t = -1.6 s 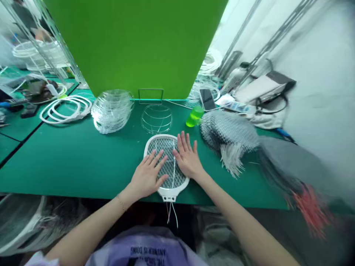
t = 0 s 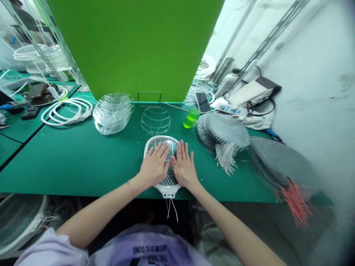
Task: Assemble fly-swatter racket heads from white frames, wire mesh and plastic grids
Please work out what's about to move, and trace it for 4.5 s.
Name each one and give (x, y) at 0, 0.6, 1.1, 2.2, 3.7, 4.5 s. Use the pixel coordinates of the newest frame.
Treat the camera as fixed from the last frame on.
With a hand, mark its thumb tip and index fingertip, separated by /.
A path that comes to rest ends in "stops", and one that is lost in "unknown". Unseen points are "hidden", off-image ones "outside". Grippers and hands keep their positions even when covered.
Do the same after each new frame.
green plastic bottle: (191, 118) (193, 117) (195, 171) (168, 129) (143, 151) (146, 182)
left hand: (170, 159)/(169, 145) (175, 166)/(171, 149) (175, 167)/(171, 149) (188, 186)/(191, 169) (184, 182)/(189, 169) (163, 154)/(169, 144)
right hand: (171, 158)/(178, 143) (188, 119)/(198, 114) (187, 166)/(192, 163) (165, 122)/(171, 120) (136, 149)/(143, 145) (141, 179)/(147, 174)

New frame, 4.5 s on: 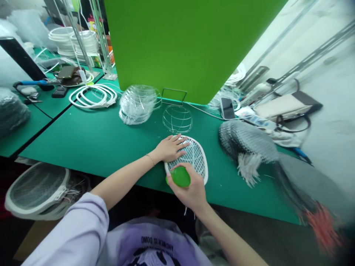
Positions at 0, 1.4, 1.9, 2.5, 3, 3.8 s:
assembled white racket head: (187, 163) (187, 163) (187, 163) (187, 163) (185, 171) (207, 225)
green plastic bottle: (179, 177) (179, 128) (212, 134) (214, 127) stops
left hand: (186, 153)/(192, 145) (192, 183)/(194, 167) (192, 183)/(196, 167) (163, 155)/(160, 148) (170, 160)/(169, 151) (159, 217)/(173, 207)
right hand: (170, 173)/(176, 169) (173, 123)/(179, 121) (206, 129)/(212, 130) (220, 127)/(227, 129) (215, 166)/(206, 171) outside/(245, 223)

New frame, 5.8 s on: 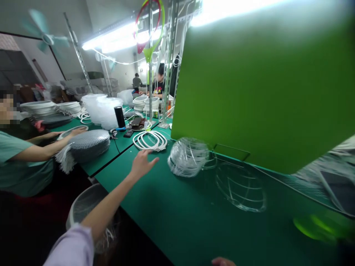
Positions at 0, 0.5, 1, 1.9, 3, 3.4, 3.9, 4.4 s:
white racket frame: (150, 140) (142, 153) (136, 157) (195, 235) (199, 243) stops
white racket frame: (150, 142) (141, 155) (135, 159) outside outside stops
white racket frame: (150, 143) (141, 157) (135, 159) stops
oval wire mesh sheet: hidden hidden hidden hidden hidden outside (195, 227) (190, 223)
left hand: (156, 160)/(151, 155) (153, 162)/(150, 159) (143, 159)/(143, 158) (169, 240)/(162, 221) outside outside (184, 233)/(175, 213) (178, 233)/(167, 210)

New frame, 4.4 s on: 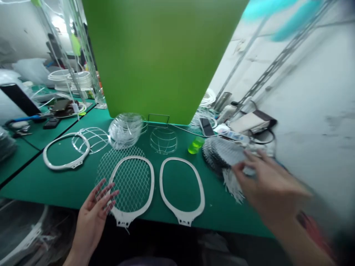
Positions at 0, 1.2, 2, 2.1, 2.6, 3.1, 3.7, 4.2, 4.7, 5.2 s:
white racket frame: (131, 188) (128, 186) (125, 185) stops
oval wire mesh sheet: (122, 180) (130, 184) (125, 183) stops
oval wire mesh sheet: (233, 155) (184, 184) (184, 184) (184, 183) (188, 188) (182, 187) stops
clear plastic grid: hidden hidden hidden hidden hidden hidden hidden (130, 127) (125, 127) (113, 137)
left hand: (109, 192)/(104, 181) (119, 218)/(111, 182) (116, 217)/(121, 198) (117, 215)/(121, 196) (170, 237)/(174, 219) (173, 216)/(165, 185) (177, 220)/(173, 195) (146, 156)/(144, 141) (125, 133)/(130, 133) (99, 170)/(105, 164)
right hand: (239, 161)/(236, 157) (148, 187)/(147, 188) (166, 191)/(166, 182) (194, 179)/(198, 176) (203, 181)/(202, 185) (194, 183)/(193, 186) (195, 186)/(198, 182) (169, 155)/(168, 150) (169, 154)/(162, 148) (174, 151)/(171, 151)

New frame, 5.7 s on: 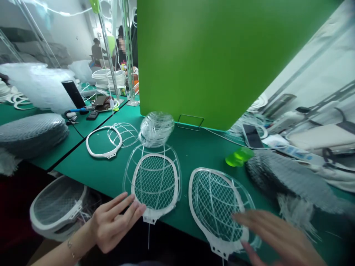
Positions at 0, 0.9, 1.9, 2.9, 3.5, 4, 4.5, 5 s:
clear plastic grid: (227, 207) (223, 205) (223, 205) (223, 205) (223, 205) (223, 205) (219, 206) (216, 205)
left hand: (123, 218)/(144, 211) (158, 166)/(156, 161) (159, 170)/(157, 164) (149, 201)/(157, 171) (146, 207)/(158, 171) (147, 207)/(158, 172) (207, 204)/(209, 181) (223, 194)/(215, 177)
right hand: (236, 239)/(227, 221) (164, 154)/(161, 156) (162, 159)/(163, 161) (156, 211)/(153, 211) (156, 212)/(151, 211) (147, 222)/(146, 217) (233, 178)/(231, 179) (223, 173)/(221, 173)

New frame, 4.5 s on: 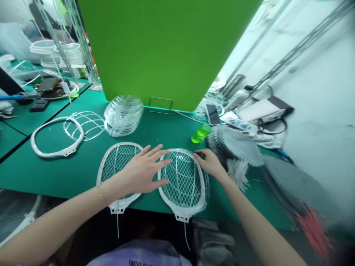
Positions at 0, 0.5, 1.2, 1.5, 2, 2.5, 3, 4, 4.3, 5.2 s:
left hand: (168, 182)/(172, 160) (185, 169)/(180, 155) (185, 172)/(181, 155) (187, 172)/(180, 155) (191, 178)/(187, 158) (185, 205)/(187, 168) (181, 209)/(188, 167) (182, 208)/(187, 167) (183, 204)/(188, 166) (179, 207)/(187, 167)
right hand: (195, 153)/(194, 154) (188, 150)/(186, 151) (184, 151)/(181, 151) (187, 158)/(183, 153) (193, 212)/(193, 210) (192, 211)/(191, 210) (192, 211)/(190, 210) (191, 209)/(188, 207) (191, 210)/(189, 208) (181, 204)/(189, 201)

